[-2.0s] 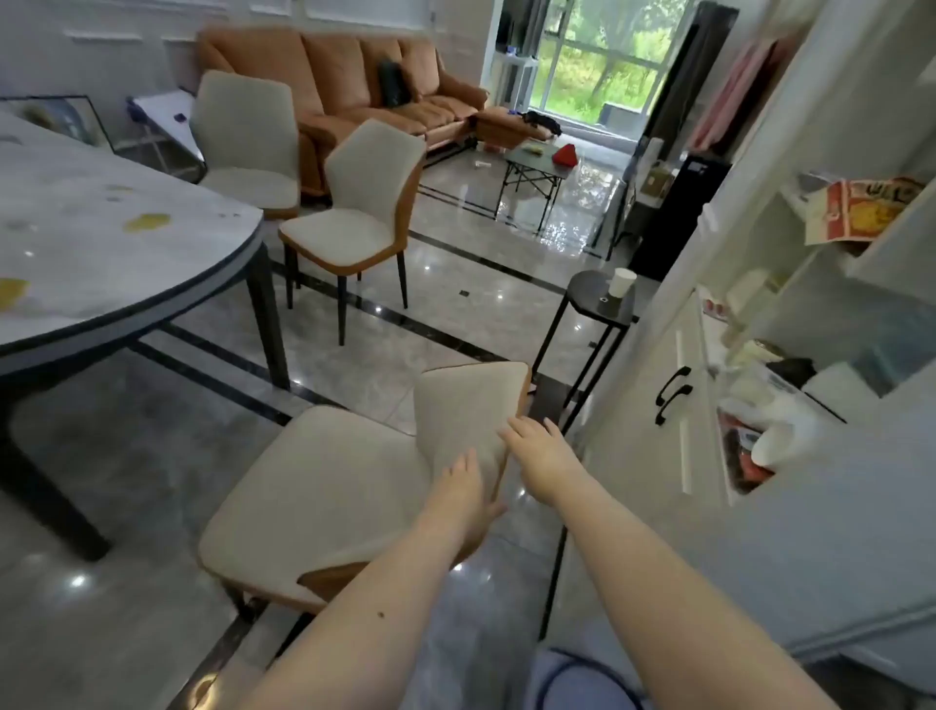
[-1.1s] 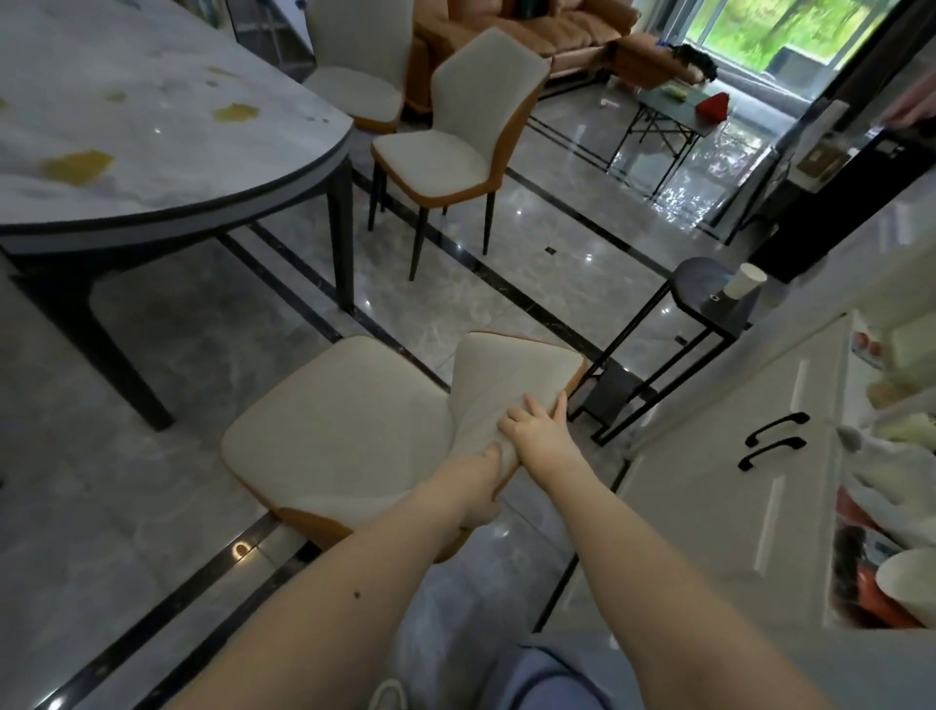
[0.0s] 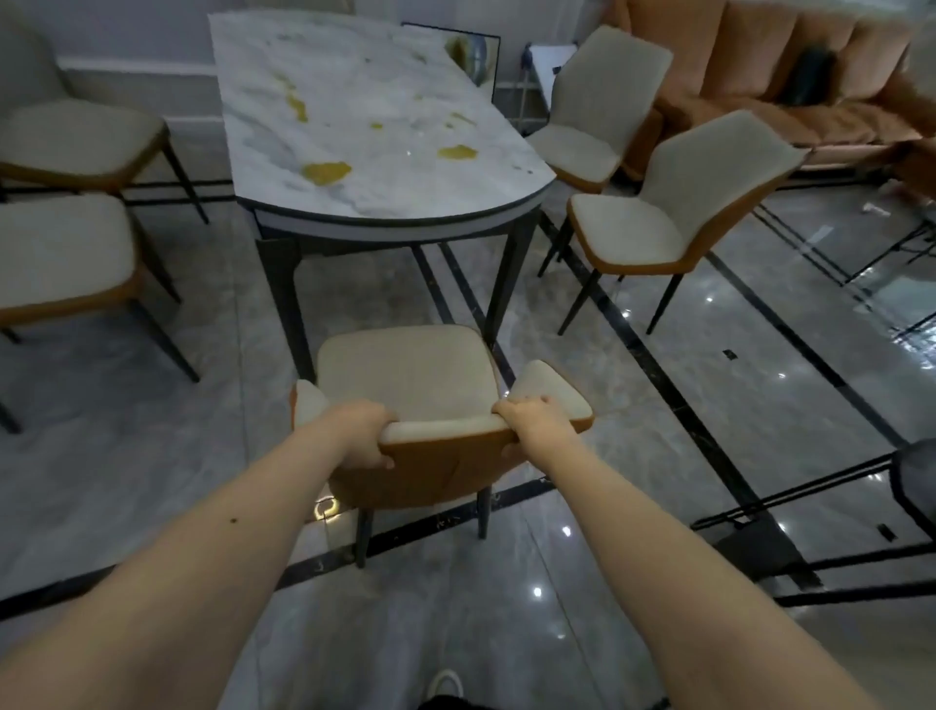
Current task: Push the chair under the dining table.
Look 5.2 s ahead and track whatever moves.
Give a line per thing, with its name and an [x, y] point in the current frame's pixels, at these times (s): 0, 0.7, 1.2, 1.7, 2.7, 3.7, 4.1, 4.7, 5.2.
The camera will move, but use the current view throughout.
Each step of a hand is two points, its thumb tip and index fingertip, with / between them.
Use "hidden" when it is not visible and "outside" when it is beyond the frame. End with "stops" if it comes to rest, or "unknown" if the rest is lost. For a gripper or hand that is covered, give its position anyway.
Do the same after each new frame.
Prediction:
cream and orange dining chair: [431, 417] [431, 364] [432, 314] [442, 304] [518, 266] stops
cream and orange dining chair: [673, 212] [673, 212] [673, 212] [673, 212] [673, 212] [684, 189] [670, 204] [659, 211] [654, 213]
left hand: [394, 461]/[399, 432] [413, 369]/[417, 346] [410, 299]/[412, 280] [449, 291]/[440, 275] [692, 216]/[682, 215] [809, 151]/[793, 150] [794, 133]/[770, 130] [791, 141]/[762, 150] [780, 145]/[758, 157]
right hand: [504, 442]/[492, 420] [505, 361]/[490, 342] [496, 292]/[481, 277] [509, 282]/[498, 264] [726, 221]/[723, 208] [840, 167]/[838, 154] [803, 136]/[797, 123] [764, 128]/[749, 122] [755, 145]/[736, 141]

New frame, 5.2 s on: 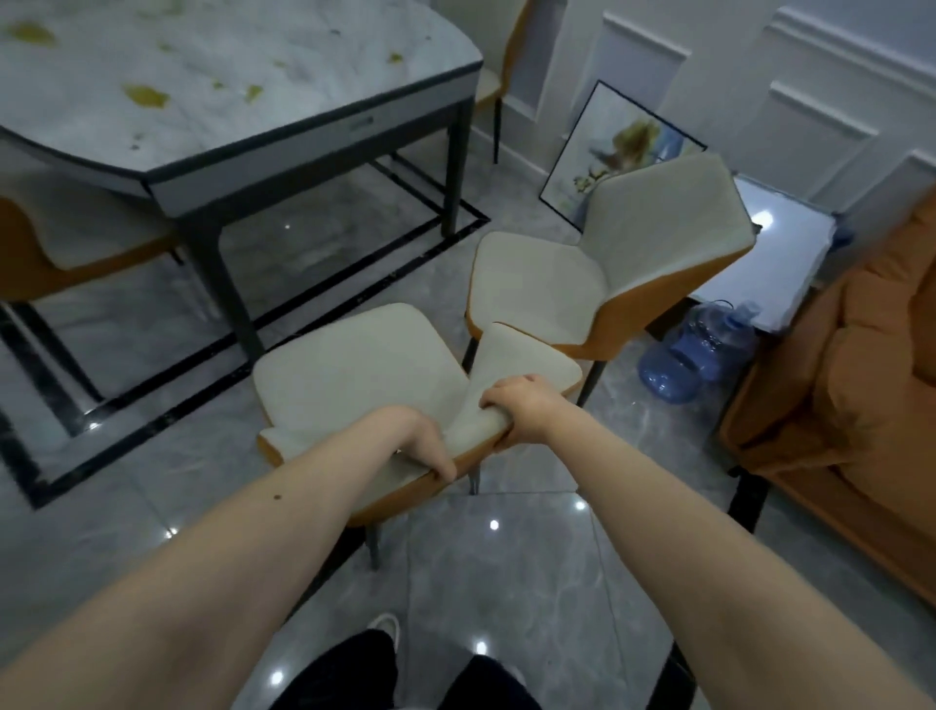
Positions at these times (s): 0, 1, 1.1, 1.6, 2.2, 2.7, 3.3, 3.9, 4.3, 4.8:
cream and orange dining chair: [409, 410] [380, 358] [376, 341] [354, 276] [345, 234] [348, 224] [360, 230] stops
cream and orange dining chair: [600, 271] [600, 271] [600, 271] [600, 271] [600, 271] [600, 271] [600, 271] [587, 278] [578, 275] [571, 274]
left hand: [453, 480]/[428, 455] [379, 353]/[383, 342] [367, 333]/[369, 320] [351, 249]/[329, 236] [345, 190]/[323, 176] [363, 180]/[348, 160] [562, 208]/[550, 196] [753, 214]/[731, 209] [762, 207]/[737, 209] [740, 229]/[716, 217]
right hand: [490, 444]/[477, 402] [439, 349]/[438, 329] [426, 329]/[426, 309] [396, 239]/[393, 227] [383, 176]/[373, 163] [411, 169]/[396, 143] [613, 214]/[607, 186] [790, 220]/[772, 201] [784, 209]/[764, 188] [751, 199]/[728, 184]

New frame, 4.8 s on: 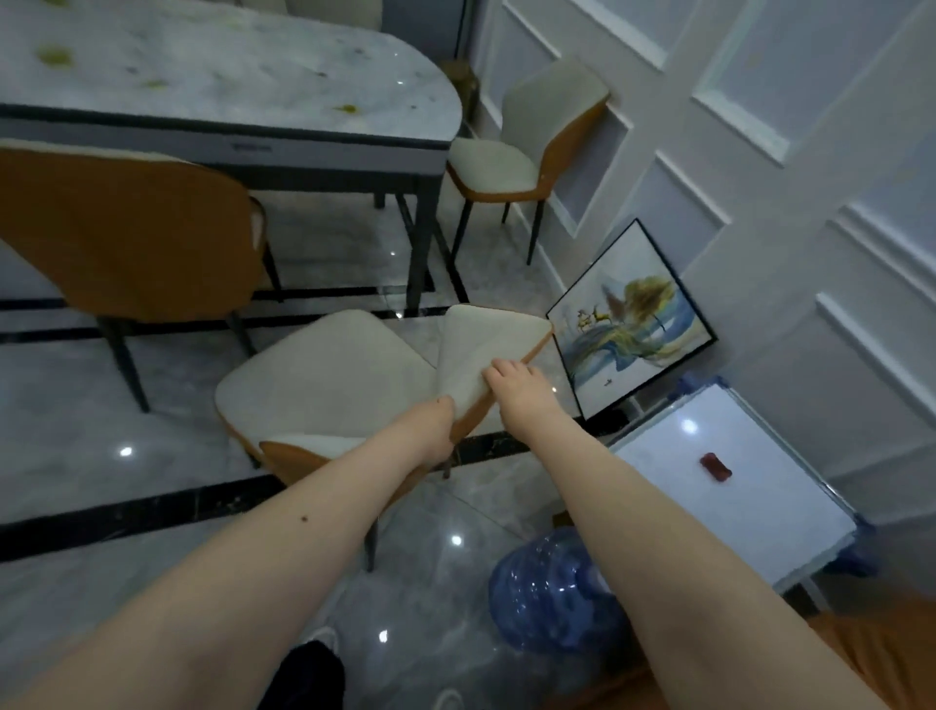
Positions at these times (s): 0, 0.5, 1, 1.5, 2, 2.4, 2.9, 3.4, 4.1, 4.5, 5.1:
cream and orange dining chair: [383, 395] [385, 401] [383, 395] [374, 389] [367, 349] [378, 339] [373, 380] [362, 361] [370, 271] [367, 232] [351, 197]
left hand: [449, 442]/[445, 406] [454, 439]/[438, 410] [439, 426]/[428, 400] [368, 412]/[360, 389] [346, 317]/[338, 298] [378, 318]/[372, 301] [352, 396]/[351, 370] [323, 365]/[326, 344] [342, 253]/[342, 237] [344, 217]/[346, 202] [328, 184]/[330, 170]
right hand: [507, 406]/[485, 368] [492, 385]/[475, 364] [478, 383]/[459, 358] [426, 379]/[414, 358] [416, 308]/[396, 277] [435, 301]/[419, 281] [423, 375]/[412, 353] [423, 348]/[411, 333] [420, 246]/[413, 237] [419, 218]/[407, 204] [397, 192]/[387, 177]

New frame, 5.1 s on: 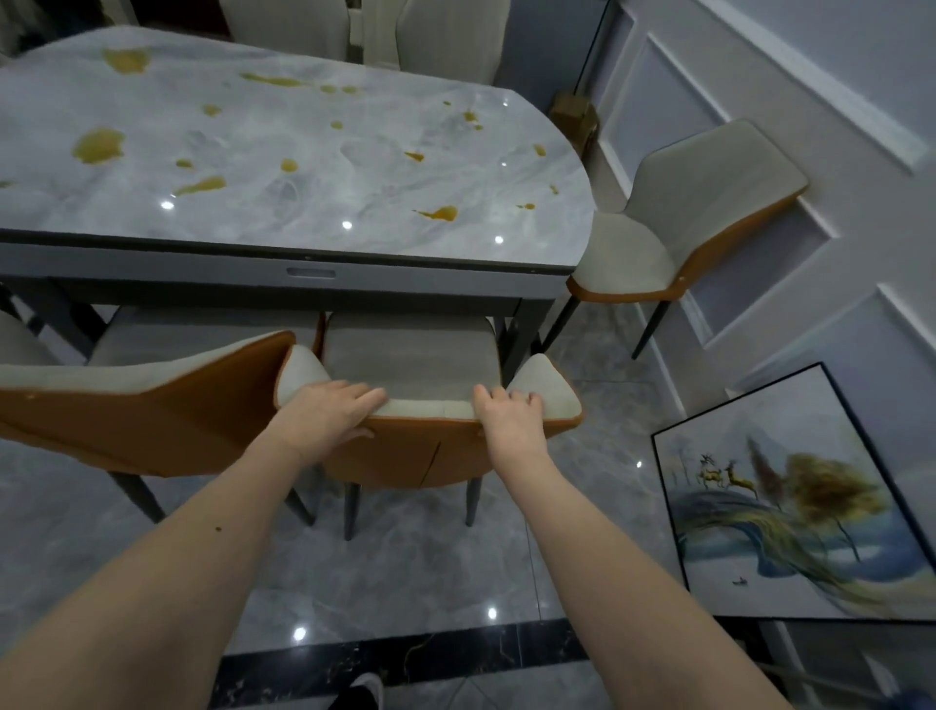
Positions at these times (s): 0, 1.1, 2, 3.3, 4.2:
cream and orange dining chair: [421, 410] [403, 416] stops
cream and orange dining chair: [680, 227] [680, 227] [680, 227] [671, 223] [636, 225]
left hand: [385, 421]/[392, 391] [790, 331]/[767, 328] [792, 198]/[780, 196] [737, 227]/[731, 218] [660, 237]/[654, 233]
right hand: [493, 424]/[481, 396] [805, 357]/[799, 333] [821, 206]/[817, 192] [768, 186]/[787, 171] [702, 197]/[734, 180]

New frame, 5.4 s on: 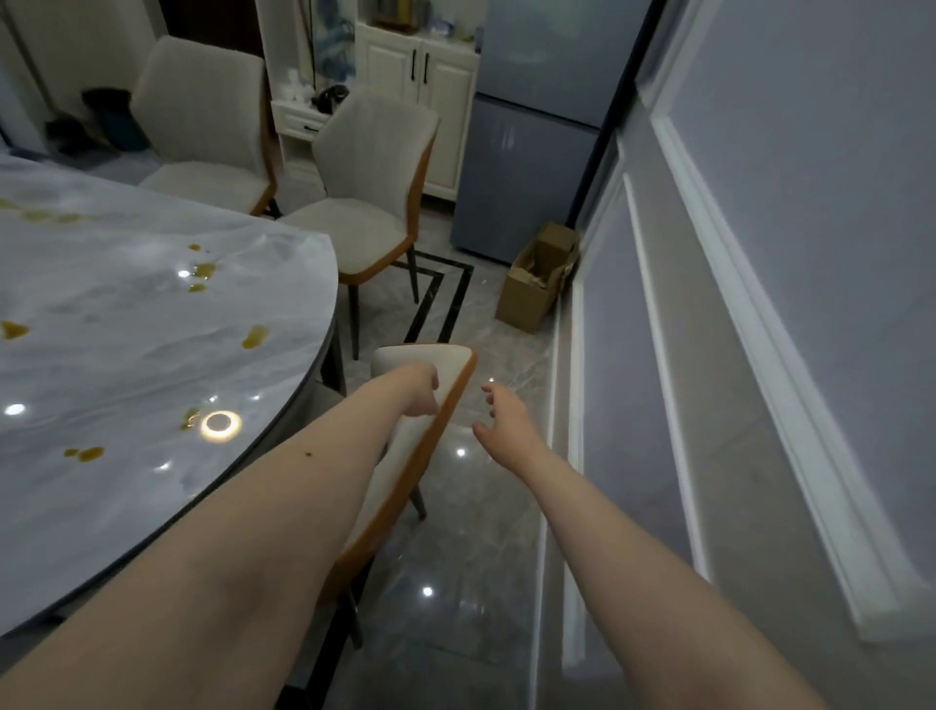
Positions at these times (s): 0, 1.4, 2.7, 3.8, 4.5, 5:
cream and orange dining chair: [402, 447] hidden hidden hidden [377, 282] [377, 282]
cream and orange dining chair: [363, 193] [363, 193] [380, 164] [374, 170] [378, 156] [365, 151]
left hand: [435, 408]/[432, 382] [502, 229]/[497, 227] [435, 97]/[427, 100] [400, 112]/[389, 115] [407, 113]/[400, 118] [390, 116]/[384, 120]
right hand: [473, 422]/[482, 387] [527, 224]/[525, 210] [461, 110]/[454, 104] [389, 102]/[377, 102] [387, 107]/[380, 108] [369, 108]/[362, 110]

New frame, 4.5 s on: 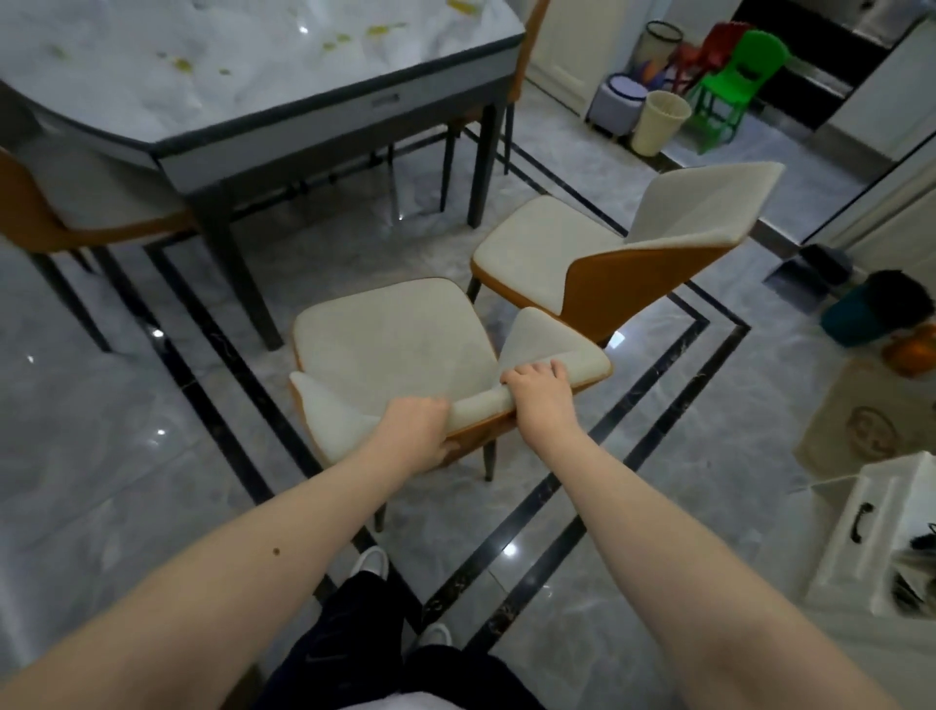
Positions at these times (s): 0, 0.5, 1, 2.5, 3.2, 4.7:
cream and orange dining chair: [431, 381] [423, 344] [391, 282] [366, 227] [344, 237] [344, 237]
left hand: [459, 437]/[441, 406] [436, 368]/[429, 353] [394, 273]/[383, 261] [380, 177]/[368, 162] [586, 153]/[594, 141] [744, 230]/[725, 218]
right hand: [509, 402]/[501, 379] [496, 347]/[480, 322] [445, 260]/[430, 243] [426, 164]/[409, 142] [631, 180]/[631, 146] [765, 201]/[749, 190]

